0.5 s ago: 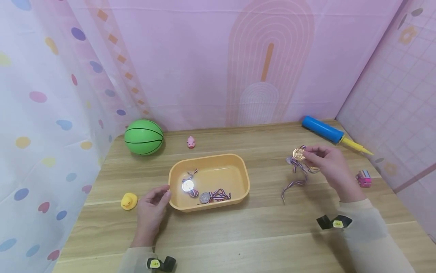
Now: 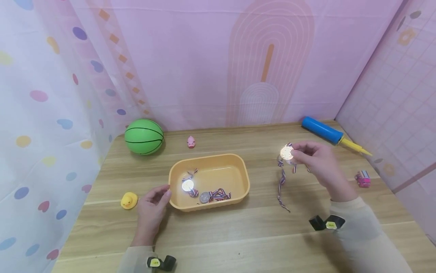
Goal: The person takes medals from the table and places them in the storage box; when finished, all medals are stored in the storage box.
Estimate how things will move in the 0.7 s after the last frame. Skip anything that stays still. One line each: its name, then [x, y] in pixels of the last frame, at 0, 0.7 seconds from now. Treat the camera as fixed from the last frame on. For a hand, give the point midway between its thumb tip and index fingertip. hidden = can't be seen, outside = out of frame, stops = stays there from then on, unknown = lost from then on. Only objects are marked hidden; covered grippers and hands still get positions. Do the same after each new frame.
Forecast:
bronze medal with striped ribbon: [287, 153] [267, 143]
right hand: [280, 151] [261, 141]

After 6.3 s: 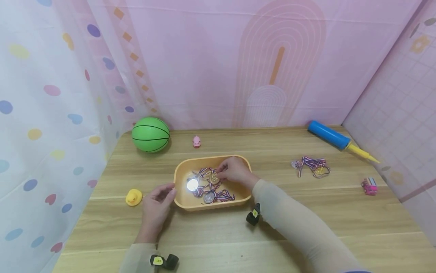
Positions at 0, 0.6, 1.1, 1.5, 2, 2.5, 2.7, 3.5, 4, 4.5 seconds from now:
right hand: [207, 175] [207, 176] [207, 173] [221, 165] [263, 166] [308, 165] [315, 166] [312, 167] [309, 168] [308, 169]

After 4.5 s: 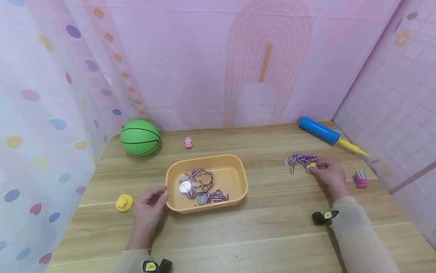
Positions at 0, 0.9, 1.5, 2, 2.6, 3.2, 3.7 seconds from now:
gold medal with striped ribbon: [311, 165] [315, 165] [318, 165] [324, 162] [324, 153] [328, 138] [332, 129]
right hand: [301, 166] [304, 165] [308, 164] [315, 162] [315, 153] [319, 140] [322, 130]

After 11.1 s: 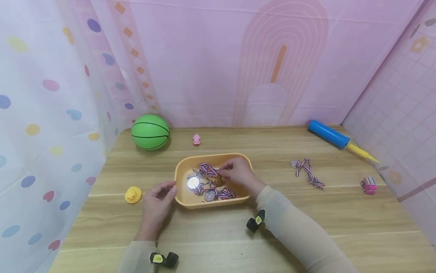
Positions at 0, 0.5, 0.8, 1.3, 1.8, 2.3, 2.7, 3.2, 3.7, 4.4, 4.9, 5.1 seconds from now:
right hand: [210, 171] [234, 163] [261, 162] [286, 159] [291, 159] [288, 162] [286, 163] [283, 164] [282, 163] [280, 162] [280, 158] [279, 157]

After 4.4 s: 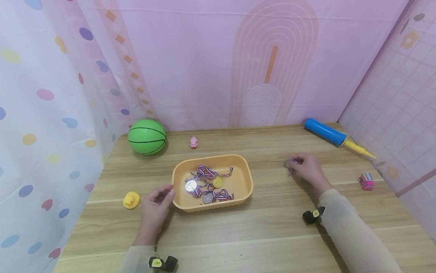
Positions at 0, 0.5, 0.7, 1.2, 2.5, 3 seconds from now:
silver medal with striped ribbon: [288, 164] [286, 160] [285, 159] [282, 153] [269, 142] [259, 129]
right hand: [278, 162] [277, 158] [276, 157] [275, 153] [262, 140] [253, 128]

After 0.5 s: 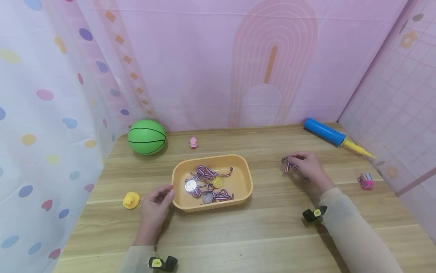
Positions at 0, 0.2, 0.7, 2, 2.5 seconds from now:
silver medal with striped ribbon: [285, 160] [284, 159] [281, 153] [268, 141] [259, 129]
right hand: [277, 158] [276, 157] [274, 153] [262, 140] [253, 128]

